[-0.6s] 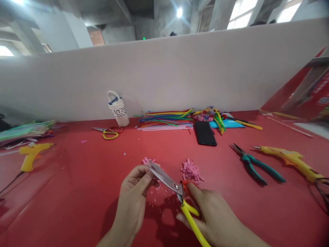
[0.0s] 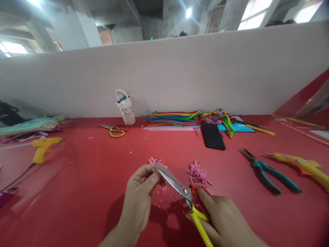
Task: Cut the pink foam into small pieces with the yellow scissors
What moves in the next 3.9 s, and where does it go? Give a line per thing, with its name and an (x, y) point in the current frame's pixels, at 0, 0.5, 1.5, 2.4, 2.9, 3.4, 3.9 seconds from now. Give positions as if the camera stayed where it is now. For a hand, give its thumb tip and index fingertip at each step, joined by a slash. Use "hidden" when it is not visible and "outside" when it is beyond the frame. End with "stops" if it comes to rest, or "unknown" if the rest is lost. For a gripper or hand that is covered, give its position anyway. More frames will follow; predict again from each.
large yellow-handled scissors: (189, 198) (189, 198) (197, 196) (216, 159) (209, 164) (199, 165) (198, 164)
left hand: (159, 174)/(160, 173) (159, 173)/(160, 171) (195, 212)/(190, 211) (165, 176)/(164, 185) (186, 190)/(197, 190) (190, 180)/(192, 184) (190, 179)/(192, 182)
right hand: (189, 212)/(197, 208) (190, 212)/(200, 211) (196, 209)/(204, 210) (213, 170)/(214, 171) (210, 174)/(212, 178) (202, 173)/(202, 178) (200, 173)/(199, 175)

